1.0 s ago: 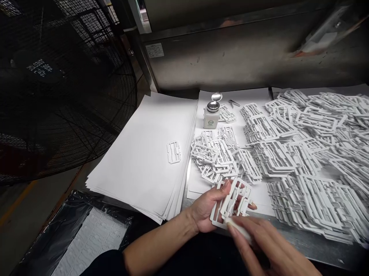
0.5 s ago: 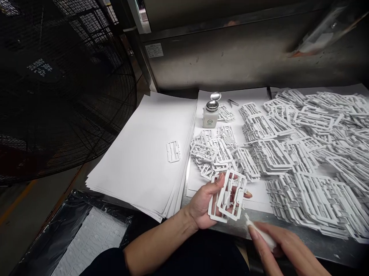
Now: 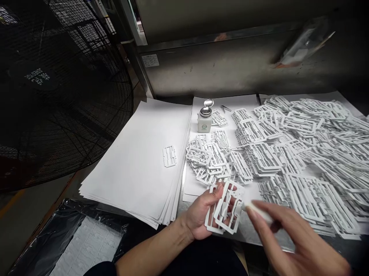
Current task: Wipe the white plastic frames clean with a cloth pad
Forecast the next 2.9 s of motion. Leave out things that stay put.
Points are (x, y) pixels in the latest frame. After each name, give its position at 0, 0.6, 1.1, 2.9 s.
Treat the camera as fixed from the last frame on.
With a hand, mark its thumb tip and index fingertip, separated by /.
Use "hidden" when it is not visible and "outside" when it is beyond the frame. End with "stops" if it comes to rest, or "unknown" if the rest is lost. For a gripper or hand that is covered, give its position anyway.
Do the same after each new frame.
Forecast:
white cloth pad: hidden (242, 190) (242, 190) (245, 233)
bunch of white plastic frames: (215, 213) (214, 215) (216, 217) (214, 232)
white plastic frame: (229, 206) (230, 214) (232, 217) (225, 233)
left hand: (221, 184)/(234, 192) (227, 190)/(235, 195) (229, 192)/(238, 198) (226, 197)/(241, 214)

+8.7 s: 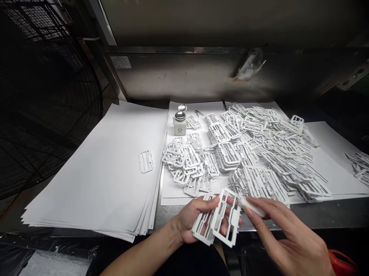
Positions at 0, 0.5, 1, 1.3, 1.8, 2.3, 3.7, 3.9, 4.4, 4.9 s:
white cloth pad: (251, 206) (249, 217) (246, 229) (244, 236) (248, 231) (227, 233) (252, 201) (262, 214) (275, 229) (275, 261)
bunch of white plastic frames: (205, 221) (205, 218) (203, 216) (203, 215) (202, 214) (202, 213) (206, 223) (209, 230) (212, 233) (215, 217)
white plastic frame: (227, 217) (226, 214) (223, 211) (221, 208) (220, 207) (220, 206) (226, 223) (229, 231) (234, 237) (251, 250)
left hand: (218, 197)/(236, 204) (218, 196)/(234, 201) (214, 195)/(229, 197) (212, 193)/(226, 194) (211, 192)/(226, 193) (212, 193)/(225, 194) (221, 212)/(233, 210) (233, 234)/(239, 219) (238, 244)/(242, 225) (236, 227)/(232, 210)

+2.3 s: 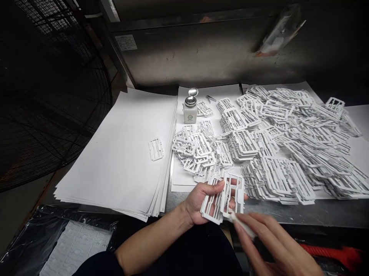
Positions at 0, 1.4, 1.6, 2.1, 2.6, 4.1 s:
white cloth pad: (241, 223) (272, 194) (283, 208) (296, 224) (294, 254) (250, 225)
bunch of white plastic frames: (213, 202) (217, 211) (220, 218) (224, 222) (227, 206) (209, 208)
white plastic frame: (233, 196) (239, 213) (242, 221) (248, 228) (265, 241) (228, 204)
left hand: (224, 183)/(238, 184) (234, 202)/(248, 200) (247, 225)/(254, 210) (252, 235)/(257, 216) (251, 218)/(246, 201) (222, 189)/(236, 190)
right hand: (249, 235)/(234, 222) (270, 196)/(270, 186) (276, 211)/(276, 200) (290, 221)/(288, 217) (285, 234)/(285, 252) (249, 231)/(245, 220)

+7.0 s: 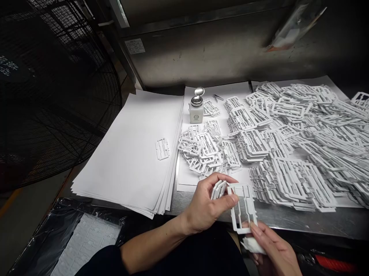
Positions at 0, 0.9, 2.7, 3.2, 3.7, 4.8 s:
white cloth pad: hidden (252, 252) hidden hidden (250, 199) (230, 190)
bunch of white plastic frames: (219, 192) (210, 197) (202, 200) (202, 202) (204, 205) (205, 205)
white plastic frame: (243, 208) (235, 199) hidden hidden hidden hidden
white plastic frame: hidden hidden hidden (223, 197) (224, 202) (227, 209)
left hand: (241, 198)/(238, 185) (227, 185)/(221, 176) (218, 185)/(220, 178) (219, 188)/(212, 182) (222, 192)/(216, 186) (227, 199)/(221, 187)

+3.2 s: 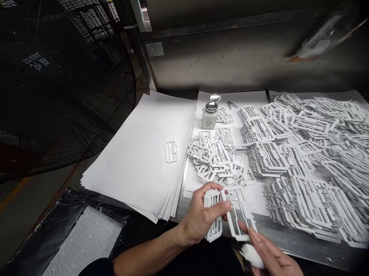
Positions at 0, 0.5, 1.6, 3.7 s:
white cloth pad: hidden (268, 220) (246, 207) (265, 256)
bunch of white plastic frames: (213, 215) (215, 218) (216, 219) (209, 202)
white plastic frame: (239, 214) (240, 221) (242, 228) (236, 213)
left hand: (233, 203)/(224, 194) (236, 207)/(229, 200) (241, 216)/(234, 201) (224, 191)/(224, 186)

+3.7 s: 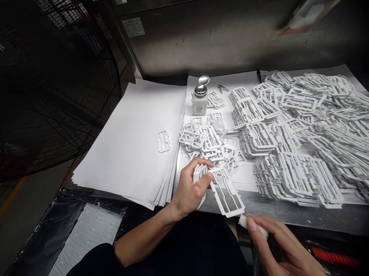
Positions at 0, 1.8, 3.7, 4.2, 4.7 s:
white cloth pad: (253, 225) (241, 175) hidden hidden (231, 234)
bunch of white plastic frames: (200, 184) (207, 206) (210, 205) (213, 197) (205, 196)
white plastic frame: (226, 192) (301, 121) stops
left hand: (214, 172)/(214, 168) (213, 176)/(234, 181) (218, 178)/(231, 185) (231, 178)/(230, 175) (221, 177)/(221, 171)
right hand: (253, 228)/(251, 222) (244, 185)/(244, 170) unknown

